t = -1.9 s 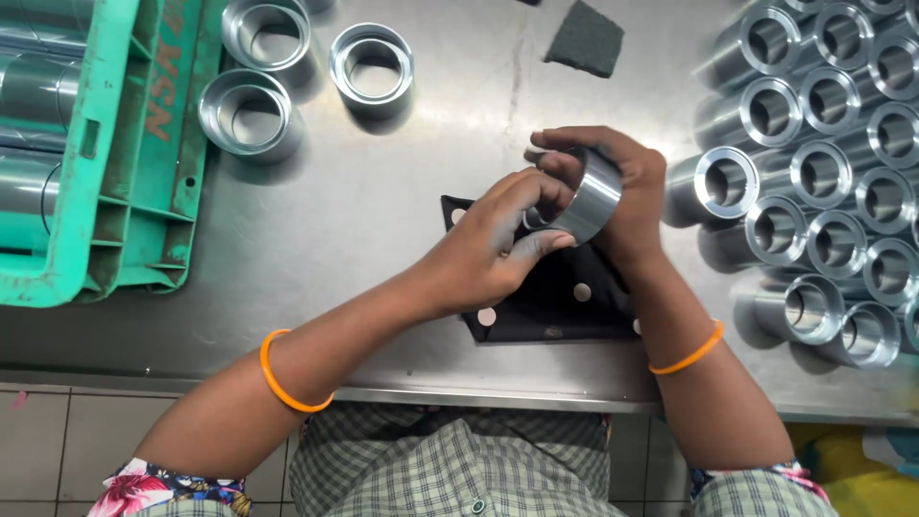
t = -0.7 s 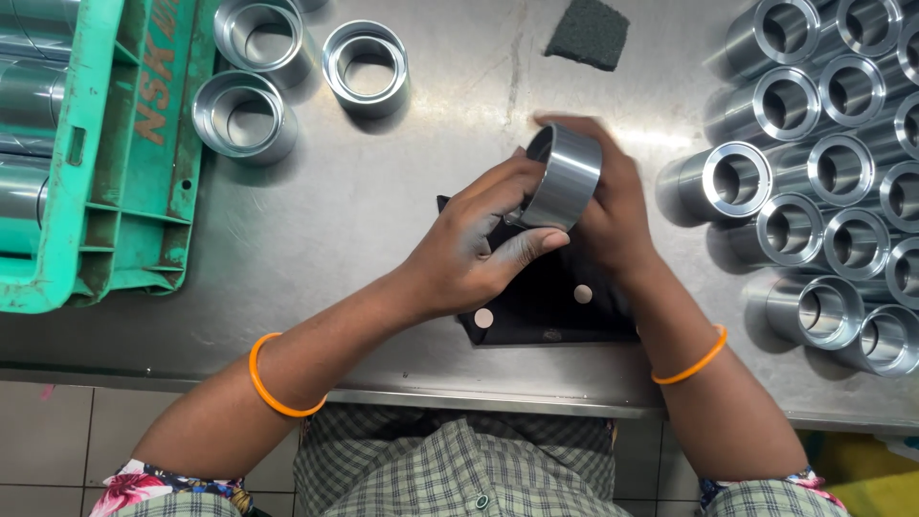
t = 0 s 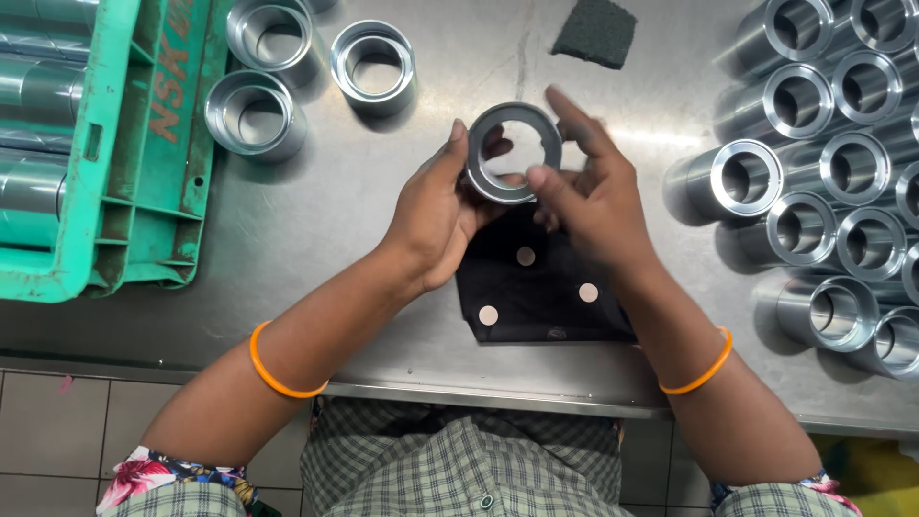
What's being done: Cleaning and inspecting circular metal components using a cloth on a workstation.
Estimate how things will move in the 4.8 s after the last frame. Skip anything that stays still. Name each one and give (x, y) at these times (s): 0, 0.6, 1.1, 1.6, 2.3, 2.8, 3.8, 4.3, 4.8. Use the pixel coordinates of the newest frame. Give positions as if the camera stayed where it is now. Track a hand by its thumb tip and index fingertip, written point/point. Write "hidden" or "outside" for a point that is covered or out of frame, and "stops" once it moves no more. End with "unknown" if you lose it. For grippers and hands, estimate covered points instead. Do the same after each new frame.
shiny steel ring: (514, 152) (501, 212) (398, 132) (380, 130) stops
shiny steel ring: (734, 180) (734, 180) (694, 145) (572, 182) (575, 185) (545, 172) (556, 215) (561, 260) (555, 262)
dark green scouring pad: hidden (618, 199) (618, 199) hidden hidden hidden (600, 197) (611, 178) (543, 245)
left hand: (453, 123)/(506, 138) (494, 144)/(506, 111) (449, 150)/(422, 75) (569, 233)/(568, 200) (572, 256)/(573, 199) (542, 203)/(546, 182) (576, 259)/(562, 234) (574, 309)/(570, 253) (560, 290)/(576, 243)
right hand: (529, 177)/(545, 103) (530, 275)/(506, 228) (669, 142)/(688, 113) (558, 177)/(555, 133) (551, 196)/(545, 143) (552, 184)/(551, 124) (597, 146)/(578, 125) (616, 120)/(569, 127) (488, 207)/(470, 179)

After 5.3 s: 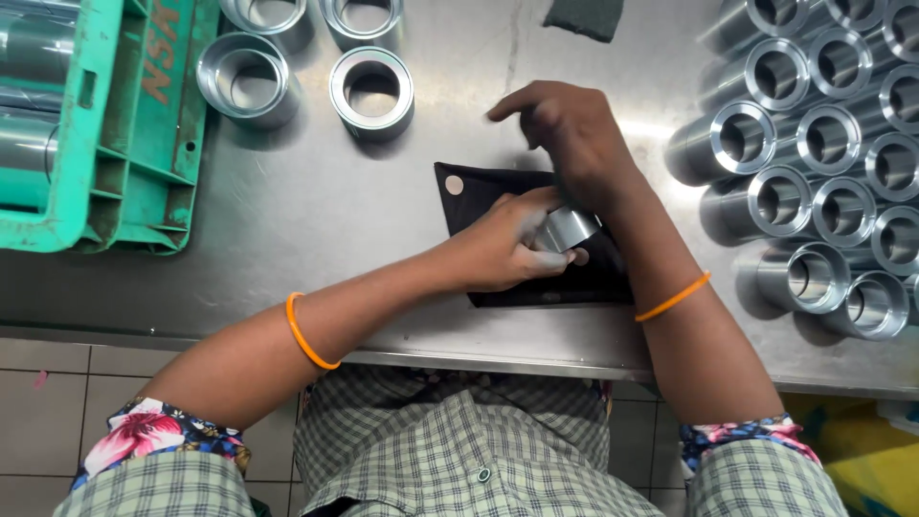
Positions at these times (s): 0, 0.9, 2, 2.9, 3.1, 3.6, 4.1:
shiny steel ring: (566, 228) (569, 233) (588, 157) (557, 135) (531, 147) (546, 191) (403, 155)
dark green scouring pad: (558, 190) (573, 163) hidden hidden (621, 177) stops
left hand: (566, 263)/(571, 225) (568, 268)/(576, 212) (568, 234)/(564, 196) (476, 121)/(518, 145) (446, 106)/(518, 130) (502, 123)/(513, 102) (440, 167)/(425, 122)
right hand: (530, 129)/(492, 127) (574, 127)/(531, 140) (554, 186)/(545, 147) (554, 167)/(538, 136) (529, 199)/(541, 138) (544, 265)/(498, 212) (654, 101)/(662, 54)

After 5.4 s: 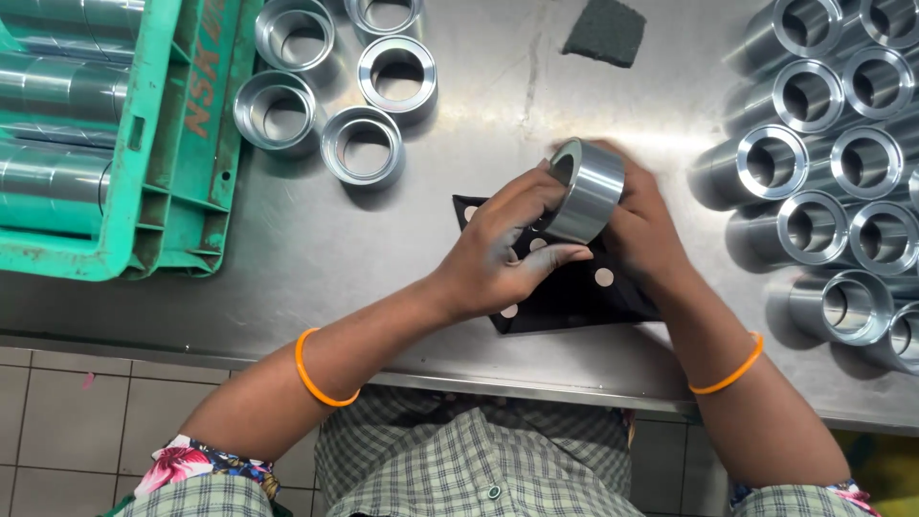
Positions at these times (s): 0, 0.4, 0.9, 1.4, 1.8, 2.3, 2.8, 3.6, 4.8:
shiny steel ring: (583, 191) (540, 160) (506, 179) (509, 161) (483, 94) (462, 117) stops
shiny steel ring: (758, 165) (758, 165) (758, 165) (758, 165) (680, 124) (596, 207) (572, 230) (574, 262) (575, 261)
dark green scouring pad: (623, 197) (623, 197) (623, 197) (623, 197) (623, 197) (623, 197) (623, 197) (571, 216) (574, 201)
left hand: (585, 261)/(579, 204) (492, 141)/(534, 154) (440, 115)/(535, 128) (555, 175)/(498, 60) (515, 136)/(523, 93) (586, 255)/(590, 219) (585, 267)/(584, 231) (578, 294)/(580, 262) (577, 292)/(589, 260)
right hand: (578, 187)/(566, 146) (563, 180)/(547, 157) (548, 240)/(537, 194) (633, 168)/(628, 166) (675, 132)/(676, 94) (578, 197)/(562, 164) (646, 148)/(621, 130) (539, 217)/(510, 168) (555, 153)/(529, 153)

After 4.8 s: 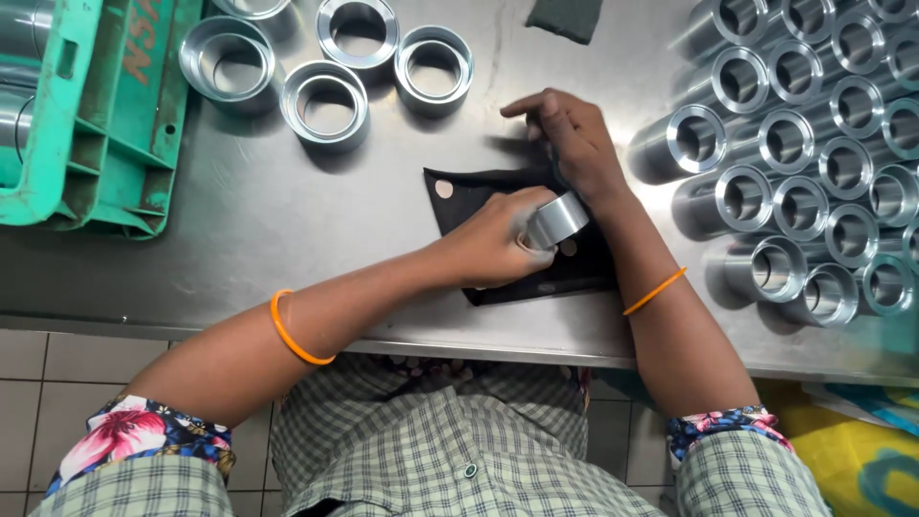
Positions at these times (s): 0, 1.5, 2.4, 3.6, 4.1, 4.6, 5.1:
shiny steel ring: (554, 223) hidden (569, 170) (544, 157) (556, 226) stops
dark green scouring pad: (557, 158) hidden (606, 193) (606, 193) (594, 164) (545, 168) hidden
left hand: (552, 256)/(563, 224) (554, 254)/(563, 212) (563, 226)/(561, 179) (564, 221)/(554, 166) (570, 271)/(557, 236) (566, 268)/(547, 237) (565, 265)/(555, 240)
right hand: (540, 108)/(508, 111) (497, 189)/(467, 154) (592, 115)/(576, 89) (555, 163)/(535, 188) (589, 86)/(574, 103) (541, 121)/(502, 131) (529, 130)/(499, 139)

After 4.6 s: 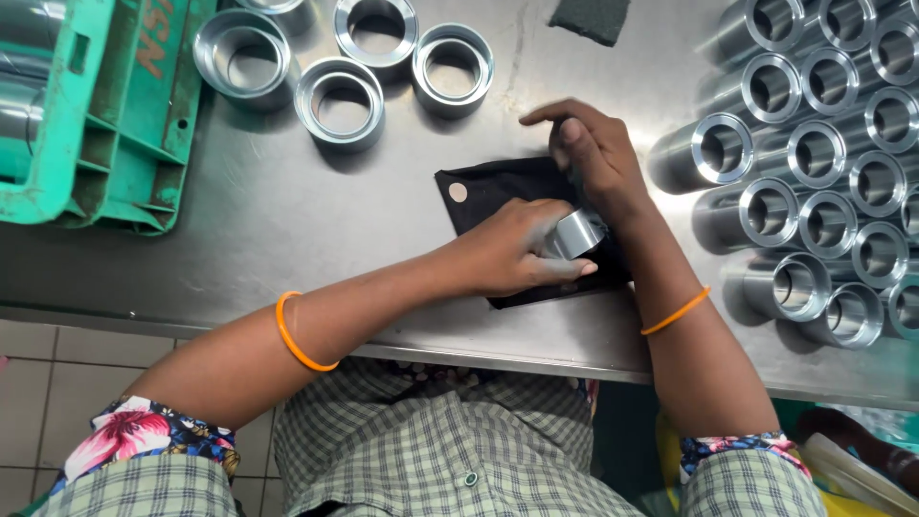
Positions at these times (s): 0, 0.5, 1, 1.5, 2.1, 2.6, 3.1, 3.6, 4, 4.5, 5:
shiny steel ring: (573, 236) (573, 237) hidden hidden (578, 233) (578, 226) (593, 203) (601, 201) (600, 198) (555, 149) (517, 199)
left hand: (586, 278)/(568, 244) (585, 275)/(575, 248) (575, 263)/(577, 234) (562, 265)/(569, 234) (578, 269)/(584, 227) (589, 266)/(591, 223) (579, 274)/(586, 213) (583, 273)/(587, 212) (579, 271)/(581, 207) (483, 109)/(530, 137) (467, 102)/(541, 121)
right hand: (574, 127)/(529, 133) (562, 137)/(526, 142) (502, 163)/(491, 138) (518, 169)/(496, 155) (579, 151)/(544, 150) (584, 133)/(575, 127) (571, 202)/(551, 170) (570, 195)/(576, 146) (569, 195)/(563, 157) (563, 195)/(565, 138) (545, 218)/(535, 144)

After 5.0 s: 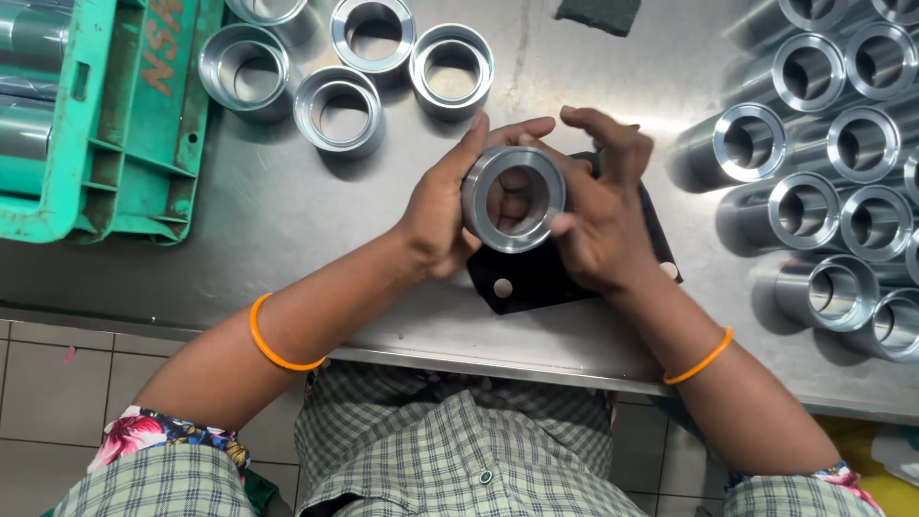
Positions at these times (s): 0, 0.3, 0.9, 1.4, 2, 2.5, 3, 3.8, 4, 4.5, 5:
shiny steel ring: (339, 112) (339, 112) (339, 112) (339, 112) (339, 112) (339, 112) (339, 112) (339, 112) (339, 112) (367, 97) (367, 100)
shiny steel ring: (451, 70) (451, 70) (451, 70) (476, 55) outside stops
shiny steel ring: (514, 198) (514, 191) (464, 153) (470, 133) outside outside outside outside stops
left hand: (467, 112)/(547, 125) (495, 111)/(534, 104) (512, 161)/(500, 76) (468, 82)/(481, 65) outside outside outside (451, 121)/(433, 70) (409, 91)/(412, 65) (410, 88)/(316, 23) (415, 98)/(331, 25)
right hand: (546, 216)/(538, 147) (504, 276)/(499, 179) (536, 212)/(527, 189) (545, 225)/(535, 201) (556, 228)/(548, 203) (553, 230)/(546, 200) (549, 230)/(542, 197) (550, 222)/(540, 191) (554, 215)/(543, 187) (562, 213)/(553, 185) (656, 125)/(702, 69)

